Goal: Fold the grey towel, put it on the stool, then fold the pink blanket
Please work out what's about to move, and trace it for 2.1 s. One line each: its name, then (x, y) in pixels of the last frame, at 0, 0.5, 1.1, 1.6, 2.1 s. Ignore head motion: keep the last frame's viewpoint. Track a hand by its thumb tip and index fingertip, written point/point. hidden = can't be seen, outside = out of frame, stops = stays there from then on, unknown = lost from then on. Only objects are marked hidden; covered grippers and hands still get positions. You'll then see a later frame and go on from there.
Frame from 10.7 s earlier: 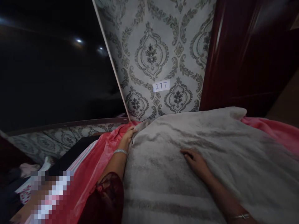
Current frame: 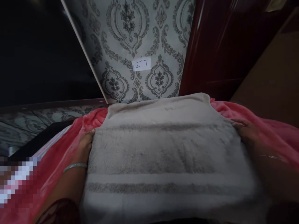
grey towel: (166, 156) (172, 155) (159, 152) (157, 150) (161, 153)
left hand: (95, 129)/(94, 131) (94, 130)/(95, 131) (112, 124)/(109, 121) (122, 128)/(123, 127) (116, 127)/(116, 127)

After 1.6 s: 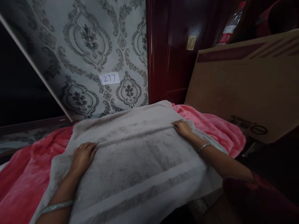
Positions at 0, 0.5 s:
left hand: (95, 149)/(97, 147) (86, 149)/(87, 149)
right hand: (174, 126)/(171, 125) (187, 129)/(184, 127)

